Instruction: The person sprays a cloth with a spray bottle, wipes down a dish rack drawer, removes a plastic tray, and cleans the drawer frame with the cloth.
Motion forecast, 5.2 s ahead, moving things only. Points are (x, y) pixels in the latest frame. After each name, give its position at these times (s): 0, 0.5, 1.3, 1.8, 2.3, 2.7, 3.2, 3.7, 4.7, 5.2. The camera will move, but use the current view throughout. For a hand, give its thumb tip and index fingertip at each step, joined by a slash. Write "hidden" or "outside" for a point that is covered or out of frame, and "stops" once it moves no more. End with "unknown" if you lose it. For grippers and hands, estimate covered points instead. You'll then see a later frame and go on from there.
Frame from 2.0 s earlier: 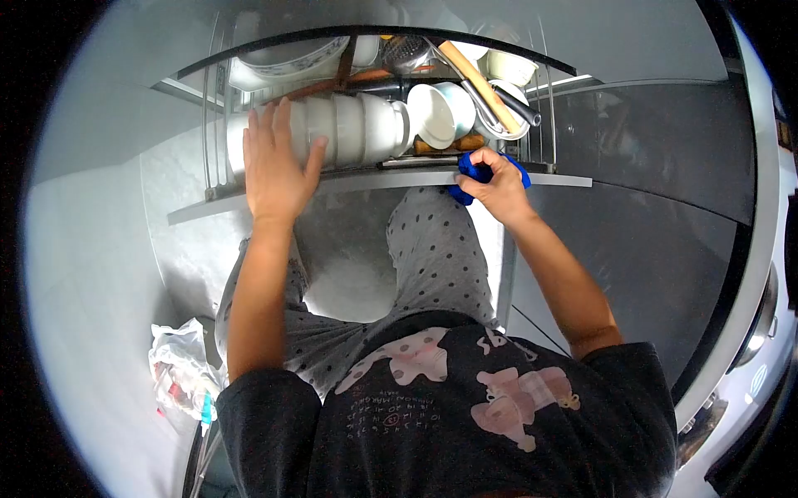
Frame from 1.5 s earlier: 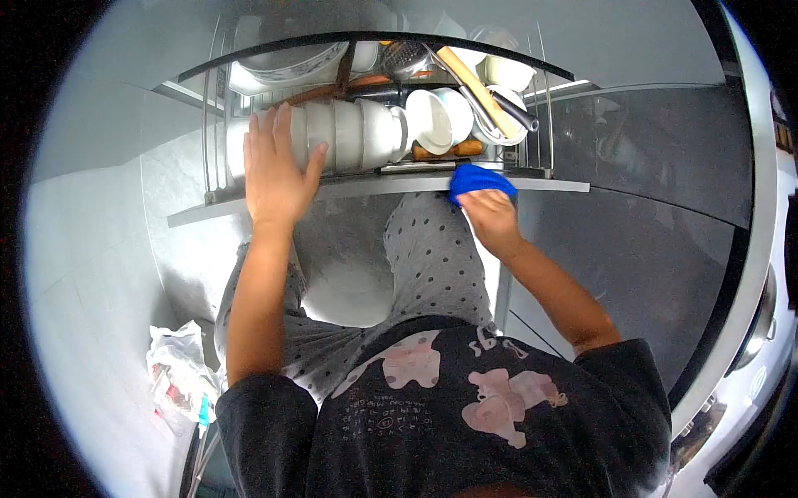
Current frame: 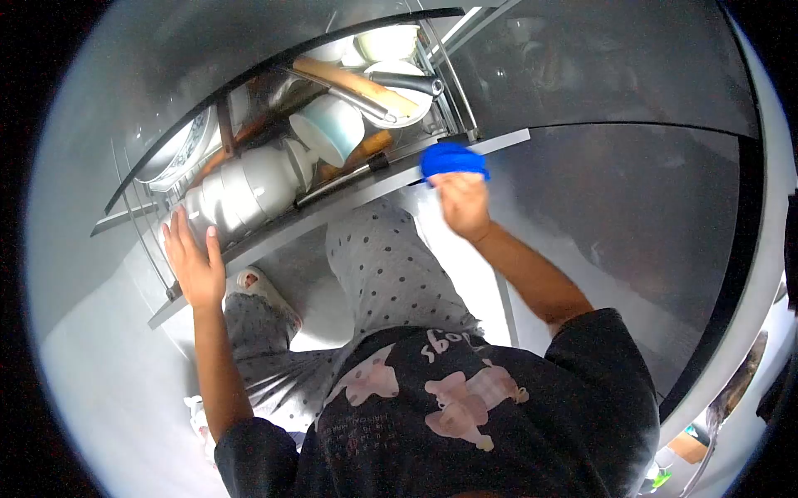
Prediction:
blue cloth: (453, 163) (499, 145) (495, 145) (471, 157) (518, 132) (514, 133) (373, 192) (175, 300) (197, 291) (316, 231)
right hand: (444, 185)/(432, 175) (457, 165)/(483, 149) (471, 155)/(480, 137) (454, 173)/(462, 154) (507, 135)/(517, 122) (504, 141)/(511, 128) (338, 232)/(317, 216) (167, 333)/(148, 328) (200, 317)/(180, 315) (329, 239)/(304, 232)

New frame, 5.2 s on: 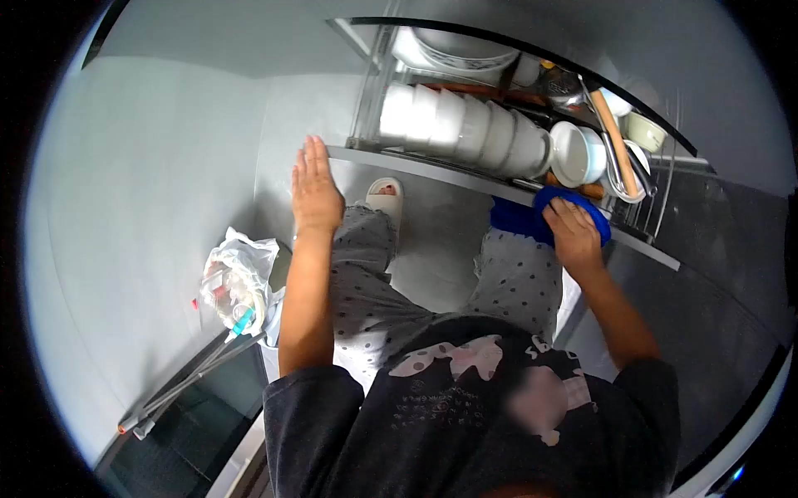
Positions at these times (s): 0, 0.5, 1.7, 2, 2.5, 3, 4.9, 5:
blue cloth: (555, 214) (603, 263) (431, 250) (404, 228) (420, 255) (424, 249) (318, 153) (331, 154)
blue spray bottle with red trigger: hidden hidden hidden hidden (520, 345) (531, 332) hidden hidden
left hand: (322, 182)/(317, 138) (534, 248)/(547, 192) (388, 237)/(440, 220) (357, 226)/(405, 200) (374, 248)/(427, 221) (376, 244)/(429, 218) (358, 155)/(353, 163) (383, 159)/(377, 165)
right hand: (558, 227)/(547, 207) (636, 265)/(628, 228) unknown

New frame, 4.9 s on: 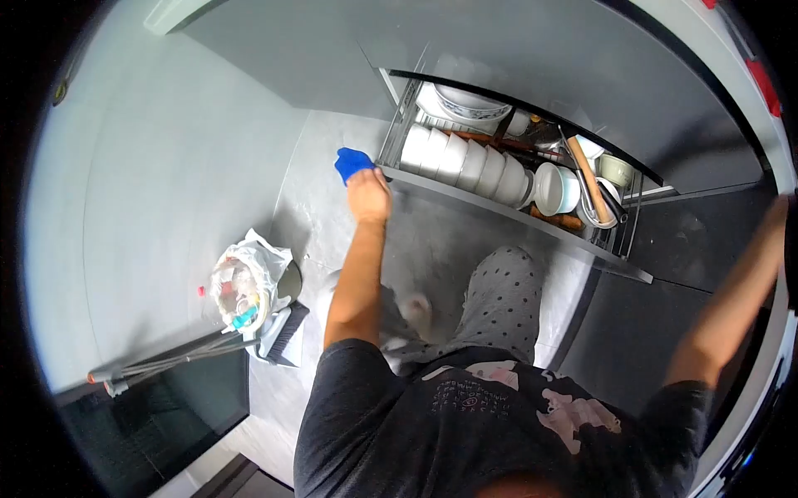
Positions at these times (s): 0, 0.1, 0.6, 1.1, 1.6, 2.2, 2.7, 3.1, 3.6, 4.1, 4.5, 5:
blue cloth: (354, 164) (365, 166) (355, 155) (439, 178) (558, 232) (585, 246) (610, 256) (610, 257) (608, 259) (603, 254) (610, 261) (605, 253)
left hand: (384, 171)/(379, 178) (403, 175)/(397, 180) (366, 171)/(360, 161) (490, 229)/(483, 219) (597, 279)/(597, 265) (605, 282)/(609, 270) (625, 290)/(637, 281) (559, 211)/(569, 191) (547, 206)/(554, 183) stops

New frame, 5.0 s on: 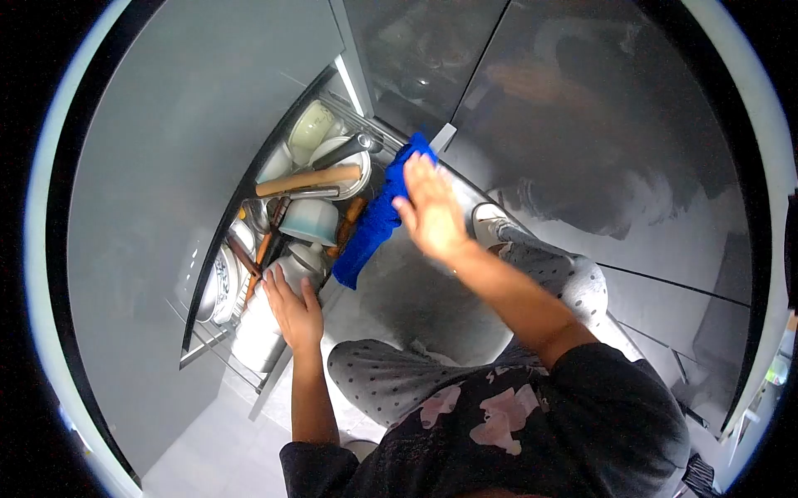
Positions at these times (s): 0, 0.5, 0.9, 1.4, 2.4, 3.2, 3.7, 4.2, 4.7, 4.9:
blue cloth: (378, 214) (386, 210) (382, 210) (346, 266) (323, 298) (367, 243) (363, 249) (459, 168) (363, 244) (423, 169)
left hand: (304, 281)/(277, 266) (304, 281)/(276, 266) (305, 281)/(277, 266) (295, 283)/(273, 266) (258, 310)/(240, 290) (274, 296)/(254, 280) (277, 295)/(256, 281) (280, 292)/(259, 278) (287, 287)/(269, 274) (290, 287)/(272, 274)
right hand: (399, 192)/(419, 153) (392, 184)/(426, 138) (368, 220)/(406, 162) (367, 258)/(367, 215) (356, 283)/(336, 277) (401, 228)/(376, 220) (400, 219)/(374, 212) (484, 163)/(484, 144) (348, 250)/(391, 220) (413, 154)/(434, 145)

